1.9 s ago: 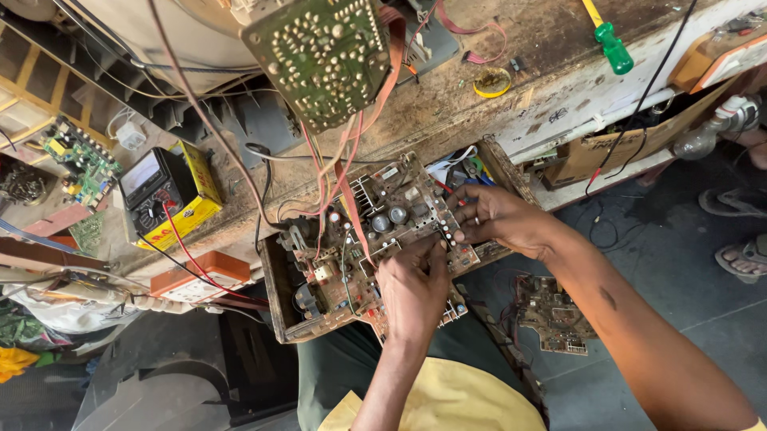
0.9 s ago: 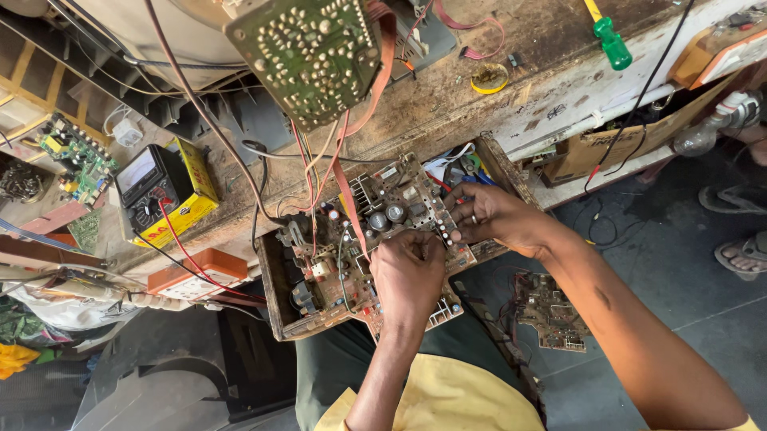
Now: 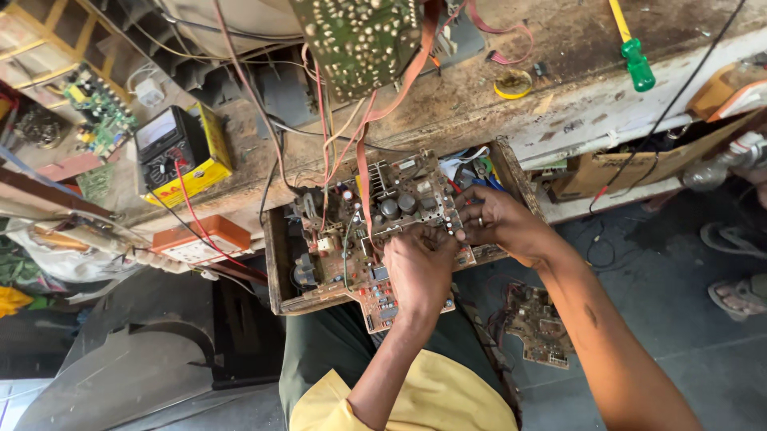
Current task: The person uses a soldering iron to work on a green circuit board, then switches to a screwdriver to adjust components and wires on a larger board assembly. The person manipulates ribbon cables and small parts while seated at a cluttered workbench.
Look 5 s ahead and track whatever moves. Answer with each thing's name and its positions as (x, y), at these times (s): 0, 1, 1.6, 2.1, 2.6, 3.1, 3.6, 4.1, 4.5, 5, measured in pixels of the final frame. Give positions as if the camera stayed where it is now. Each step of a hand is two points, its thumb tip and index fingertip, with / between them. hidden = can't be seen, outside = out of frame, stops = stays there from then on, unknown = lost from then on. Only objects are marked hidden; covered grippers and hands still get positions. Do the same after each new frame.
large brown circuit board: (381, 233) (372, 229) (375, 230) (367, 218) (341, 231) stops
small black multi-pin chip: hidden hidden hidden hidden hidden (380, 268) (373, 278) (380, 278) (387, 280) (406, 123)
left hand: (454, 235)/(444, 245) (434, 224)/(424, 235) (404, 233)/(410, 235) (369, 240)/(377, 245) (369, 250)/(375, 259) (380, 274)/(390, 280) (382, 287)/(396, 287) (385, 290)/(397, 292) (389, 292)/(402, 294) (392, 299)/(403, 298)
right hand: (459, 239)/(452, 212) (445, 229)/(437, 194) (447, 228)/(440, 198) (433, 196)/(421, 165) (412, 249)/(414, 222) (411, 276)/(413, 263) (419, 280)/(417, 273) (425, 278)/(423, 271) (416, 280)/(414, 270) (411, 124)/(408, 109)

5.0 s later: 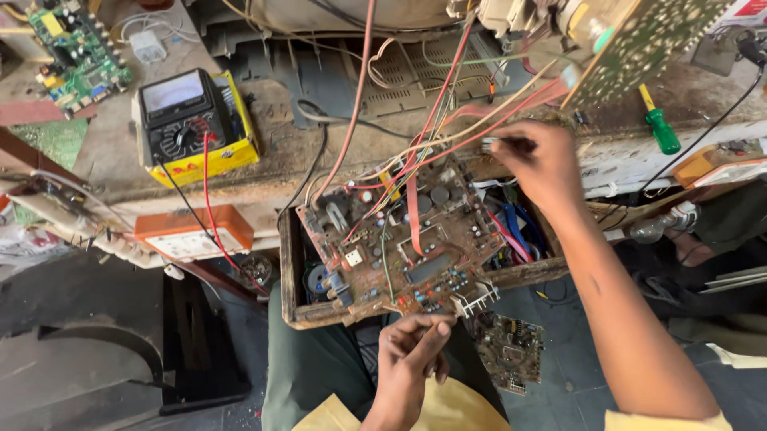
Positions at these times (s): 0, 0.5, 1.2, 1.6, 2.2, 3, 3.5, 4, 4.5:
small black multi-pin chip: (490, 145) hidden hidden (523, 107) stops
left hand: (444, 325)/(452, 325) (408, 349)/(416, 344) (395, 361)/(396, 356) (397, 364)/(398, 358) (397, 364)/(399, 357) (397, 361)/(399, 353) (398, 358)/(402, 352) stops
right hand: (490, 147)/(489, 131) (572, 107)/(597, 88) (602, 147)/(611, 139) (589, 128)/(600, 121) (554, 121)/(559, 114) (552, 122)/(557, 116) (566, 123)/(568, 116) (567, 118)/(587, 115) (572, 123)/(584, 114)

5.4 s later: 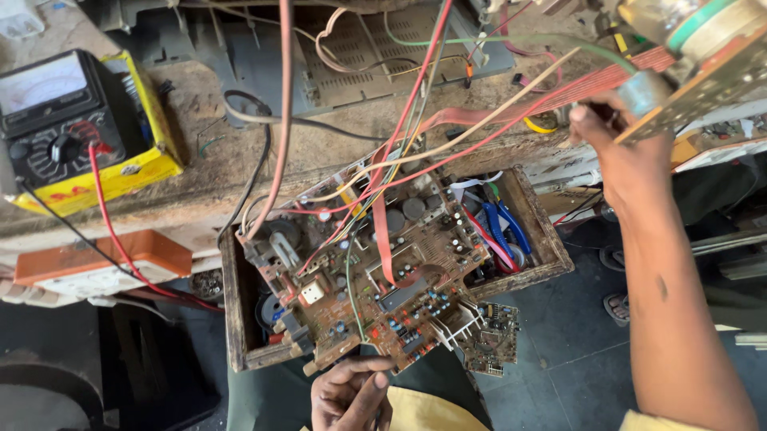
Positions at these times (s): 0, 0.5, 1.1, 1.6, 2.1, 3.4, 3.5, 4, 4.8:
small black multi-pin chip: hidden (474, 324) (479, 305) (482, 280) hidden hidden hidden hidden hidden
left hand: (382, 377)/(389, 367) (453, 349)/(459, 356) (467, 321)/(471, 328) (464, 315)/(472, 309) (477, 343)/(484, 330) (468, 349)/(474, 339) stops
right hand: (570, 109)/(580, 89) (488, 335)/(475, 305) (499, 319)/(498, 290) (496, 292)/(497, 282) (486, 237)/(494, 238) (491, 222)/(499, 236) (490, 223)/(498, 236) (483, 234)/(485, 229) (480, 236)/(484, 231)

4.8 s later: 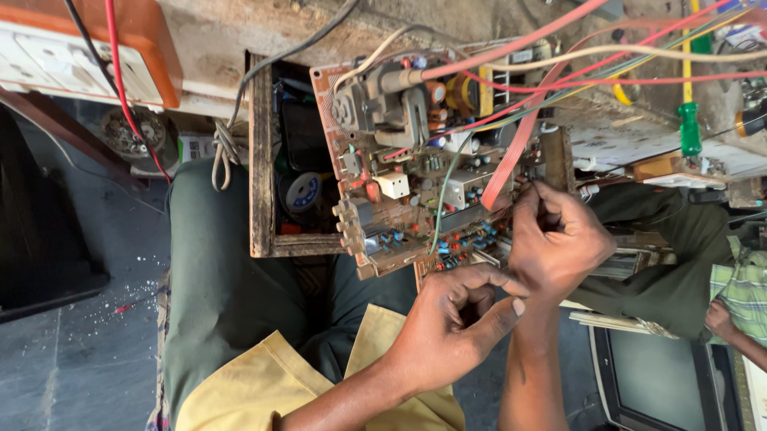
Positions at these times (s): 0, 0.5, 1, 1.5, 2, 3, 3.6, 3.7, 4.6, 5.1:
large brown circuit board: (434, 174) (434, 174) (445, 168) (443, 174) (421, 190) (439, 165) (436, 168) (436, 169) (432, 166) (428, 161)
left hand: (520, 304)/(523, 290) (539, 250)/(530, 196) (531, 260)/(524, 187) (509, 293)/(501, 224) (502, 262)/(501, 205) (494, 215)/(529, 176) (490, 208)/(528, 172) (492, 207)/(526, 172) (480, 212)/(519, 173) (491, 209)/(529, 166)
right hand: (533, 190)/(540, 186) (527, 200)/(542, 178) (533, 190)/(544, 173) (533, 191)/(540, 179) (539, 200)/(547, 177) (546, 198)/(542, 180) (543, 200)/(536, 185) (544, 199)/(537, 184) (546, 200)/(541, 184) (537, 195)/(533, 178)

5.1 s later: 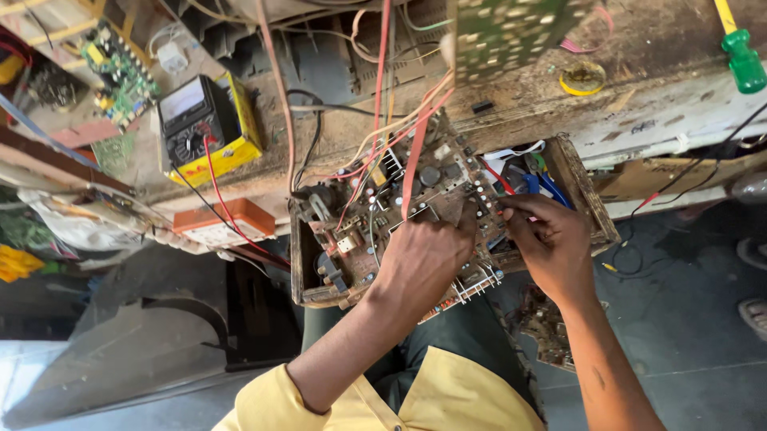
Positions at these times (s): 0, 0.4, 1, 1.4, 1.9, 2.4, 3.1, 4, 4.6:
large brown circuit board: (401, 221) (405, 227) (411, 231) (432, 226) (452, 212) (451, 215) (436, 189) (403, 223) (393, 233)
left hand: (443, 241)/(462, 200) (428, 334)/(431, 329) (406, 313)/(416, 316) (447, 322)/(459, 311) (309, 250)/(318, 245) (344, 279)/(352, 301) (369, 281)/(374, 301) (317, 289)/(326, 299) (302, 276)/(315, 265)
right hand: (507, 214)/(502, 202) (506, 217)/(506, 188) (507, 214)/(501, 186) (522, 184)/(516, 166) (520, 158)/(508, 139) (506, 113)/(491, 99) (444, 79)/(438, 75) (530, 124)/(529, 114) (556, 184)/(549, 171)

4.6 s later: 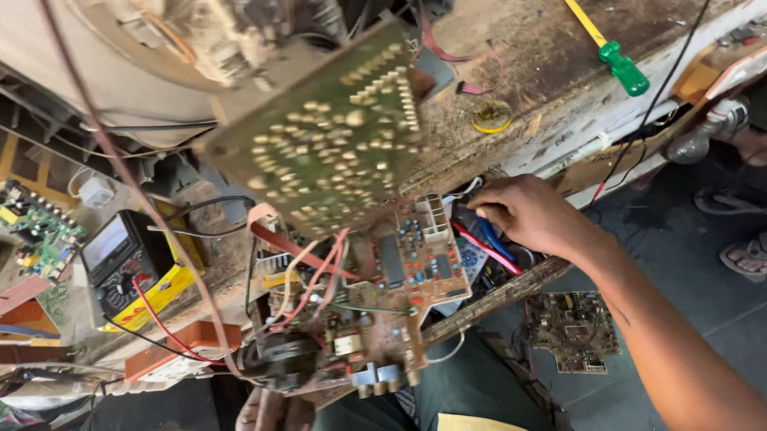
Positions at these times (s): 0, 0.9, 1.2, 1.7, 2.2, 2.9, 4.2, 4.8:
large brown circuit board: (354, 299) (343, 299) (347, 284) (333, 295) (349, 302) (348, 291) (311, 273) (334, 284)
left hand: (269, 384)/(282, 364) (250, 371)/(268, 360) (270, 385)/(287, 378) (267, 389)/(289, 378) (258, 392)/(279, 375) (266, 384)/(284, 372) (336, 383)/(354, 380) (299, 412)/(309, 387)
right hand: (483, 215)/(472, 204) (448, 244)/(432, 235) (434, 260)/(438, 249) (449, 250)/(447, 244) (463, 251)/(444, 238) (455, 237)/(431, 220) (411, 202)/(418, 177) (472, 180)/(479, 164)

